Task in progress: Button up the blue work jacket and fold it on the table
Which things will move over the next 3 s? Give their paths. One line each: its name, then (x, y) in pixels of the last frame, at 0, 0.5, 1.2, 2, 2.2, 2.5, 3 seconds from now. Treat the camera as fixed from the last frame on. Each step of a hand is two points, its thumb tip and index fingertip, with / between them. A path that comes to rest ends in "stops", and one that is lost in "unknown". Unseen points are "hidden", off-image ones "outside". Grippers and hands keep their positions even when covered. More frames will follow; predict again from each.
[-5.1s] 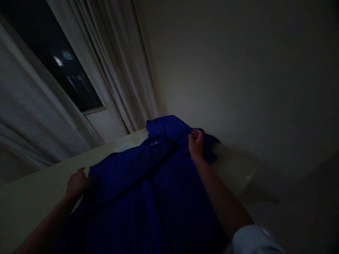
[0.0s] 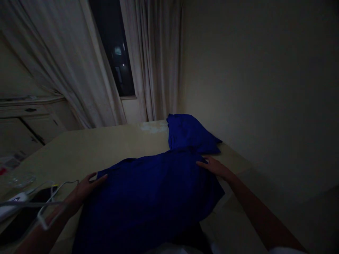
blue work jacket with reflective stripes: (148, 198) (150, 182) (186, 128) stops
left hand: (108, 173)/(103, 175) (113, 171)/(112, 168) (179, 161)/(179, 156) (180, 169)/(183, 165) (179, 164)/(182, 163) (166, 167)/(169, 167) (155, 178)/(160, 177)
right hand: (196, 161)/(200, 159) (211, 171)/(209, 167) (166, 130)/(171, 127) (168, 135)/(171, 130) (168, 132)/(169, 130) (147, 156)/(144, 156) (143, 165)/(138, 165)

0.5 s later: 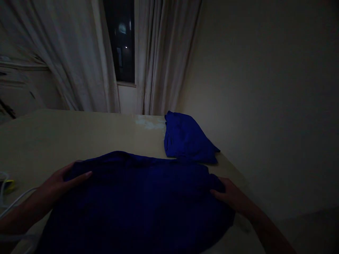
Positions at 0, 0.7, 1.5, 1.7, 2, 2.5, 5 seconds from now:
blue work jacket with reflective stripes: (140, 205) (189, 132) (187, 133) (187, 133) (187, 133) (187, 133) (186, 139)
folded plain blue work garment: (186, 140) hidden hidden hidden hidden hidden (177, 157)
left hand: (92, 174)/(92, 168) (174, 168)/(174, 162) (173, 177)/(178, 172) (174, 171)/(177, 170) (158, 173)/(162, 173) (144, 184)/(149, 183) (148, 162)/(148, 154)
right hand: (210, 188)/(207, 180) (164, 129)/(170, 126) (165, 134)/(169, 129) (165, 131)/(167, 129) (139, 158)/(135, 157) (133, 169)/(126, 168) (197, 143)/(198, 145)

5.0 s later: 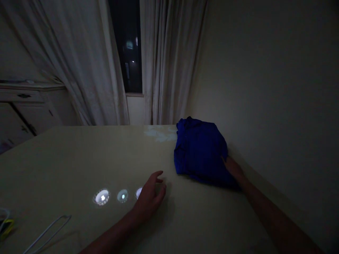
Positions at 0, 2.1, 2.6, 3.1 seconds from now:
blue work jacket with reflective stripes: (202, 150) (102, 136) (137, 154) (167, 196)
folded plain blue work garment: (200, 179) (47, 143) stops
left hand: (164, 186)/(163, 174) (176, 223)/(172, 221) (154, 197)/(148, 206) (132, 172)/(125, 161)
right hand: (218, 156)/(219, 158) (137, 135)/(139, 136) (195, 149)/(192, 152) unknown

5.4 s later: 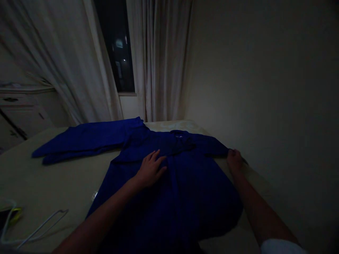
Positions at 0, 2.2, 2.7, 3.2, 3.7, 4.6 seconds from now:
blue work jacket with reflective stripes: (167, 183) (170, 174) (170, 171) (171, 177) stops
right hand: (231, 149)/(234, 148) (222, 154)/(222, 153) stops

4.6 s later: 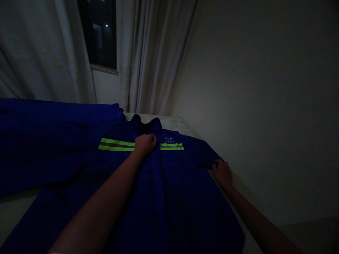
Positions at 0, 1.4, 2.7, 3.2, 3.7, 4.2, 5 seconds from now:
blue work jacket with reflective stripes: (154, 190) (153, 191) (153, 198) (150, 215) (150, 211) (148, 217) (150, 209)
left hand: (155, 137)/(152, 141) (155, 138)/(152, 142) (161, 147)/(153, 153) (166, 166)/(155, 172) (147, 169)/(153, 159) (149, 168)/(153, 158) (151, 163)/(153, 152)
right hand: (214, 163)/(215, 162) (214, 163)/(215, 161) (214, 163)/(215, 161) (214, 162)/(215, 161) (207, 160)/(205, 157) (150, 180)/(152, 178) (151, 174)/(151, 172)

